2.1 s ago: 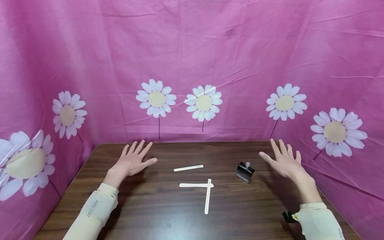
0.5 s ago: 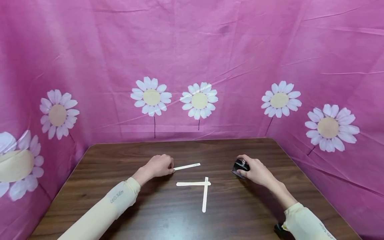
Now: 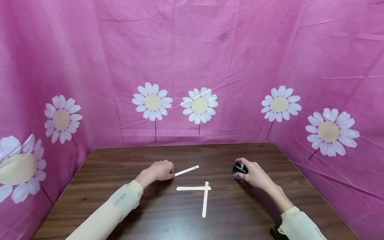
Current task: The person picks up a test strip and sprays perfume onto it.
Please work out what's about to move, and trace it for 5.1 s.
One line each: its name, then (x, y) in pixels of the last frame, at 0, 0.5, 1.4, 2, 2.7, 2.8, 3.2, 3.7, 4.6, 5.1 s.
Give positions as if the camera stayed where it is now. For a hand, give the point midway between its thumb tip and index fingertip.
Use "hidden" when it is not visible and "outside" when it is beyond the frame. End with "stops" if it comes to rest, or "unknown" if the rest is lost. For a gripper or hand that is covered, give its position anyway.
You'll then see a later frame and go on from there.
black perfume bottle: (239, 171) (240, 171) (240, 171) (240, 171) (240, 171) (240, 171) (240, 171) (240, 171) (236, 163) (230, 159)
white paper test strip: (185, 171) (184, 171) (186, 170) (185, 168) (187, 169) (186, 170) (186, 167) (185, 166) (185, 158) (186, 152)
left hand: (175, 179) (172, 179) (177, 176) (176, 176) (177, 175) (177, 175) (175, 172) (177, 170) (176, 154) (177, 152)
right hand: (240, 170) (241, 169) (242, 170) (242, 171) (243, 171) (243, 171) (242, 171) (244, 172) (240, 164) (233, 159)

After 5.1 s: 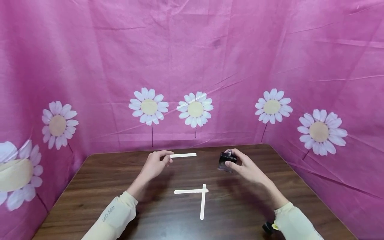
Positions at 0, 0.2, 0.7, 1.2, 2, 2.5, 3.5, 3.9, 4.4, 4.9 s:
black perfume bottle: (227, 161) (222, 157) (220, 154) (222, 156) (224, 157) (219, 151) (211, 147) (208, 151) (206, 149) (204, 151)
white paper test strip: (183, 155) (183, 156) (184, 156) (185, 157) (184, 156) (187, 148) (188, 138) (187, 141) (188, 144) (188, 147)
left hand: (174, 156) (175, 156) (175, 157) (175, 157) (174, 157) (177, 149) (178, 141) (178, 143) (180, 145) (181, 147)
right hand: (230, 161) (226, 156) (224, 149) (223, 150) (223, 149) (221, 141) (214, 137) (208, 141) (204, 145) (203, 148)

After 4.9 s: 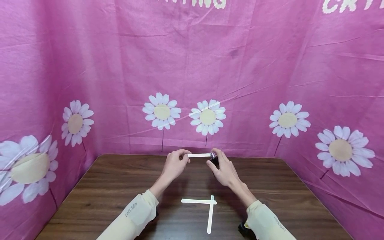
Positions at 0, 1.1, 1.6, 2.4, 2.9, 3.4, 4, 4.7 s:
black perfume bottle: (215, 161) (216, 160) (215, 161) (215, 161) (218, 160) (224, 158) stops
white paper test strip: (199, 155) (199, 155) (199, 156) (199, 157) (199, 155) (199, 153) (192, 154) (186, 155)
left hand: (192, 155) (192, 156) (192, 156) (192, 156) (190, 155) (191, 153) (185, 153) (179, 153)
right hand: (214, 157) (215, 156) (214, 157) (214, 158) (216, 156) (223, 154) stops

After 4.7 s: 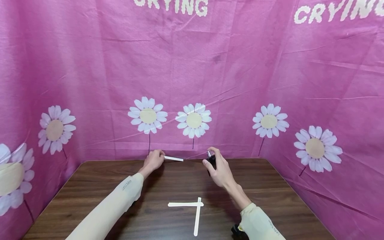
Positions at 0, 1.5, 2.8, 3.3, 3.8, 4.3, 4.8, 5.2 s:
left hand: (165, 157) (166, 158) (183, 190) (183, 205) (181, 209) (179, 210) stops
right hand: (210, 156) (207, 158) (206, 159) (206, 159) (206, 160) stops

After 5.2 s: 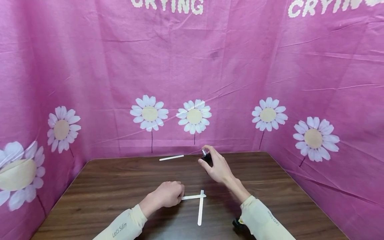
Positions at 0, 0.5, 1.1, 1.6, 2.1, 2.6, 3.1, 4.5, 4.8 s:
white paper test strip: (190, 197) (189, 195) (191, 191) (192, 180) (188, 163) (188, 164) (190, 165) stops
left hand: (182, 201) (182, 198) (182, 194) (185, 187) (183, 175) stops

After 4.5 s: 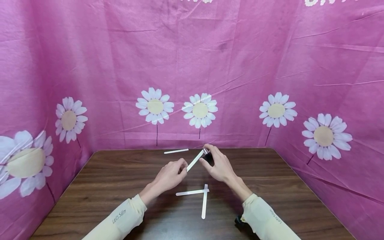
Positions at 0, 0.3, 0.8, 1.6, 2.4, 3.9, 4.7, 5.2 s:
white paper test strip: (195, 161) (195, 161) (194, 161) (194, 160) (195, 160) (188, 147) (182, 152) (181, 153)
left hand: (190, 171) (190, 171) (190, 171) (189, 169) (189, 170) (182, 153) (175, 154) (174, 155)

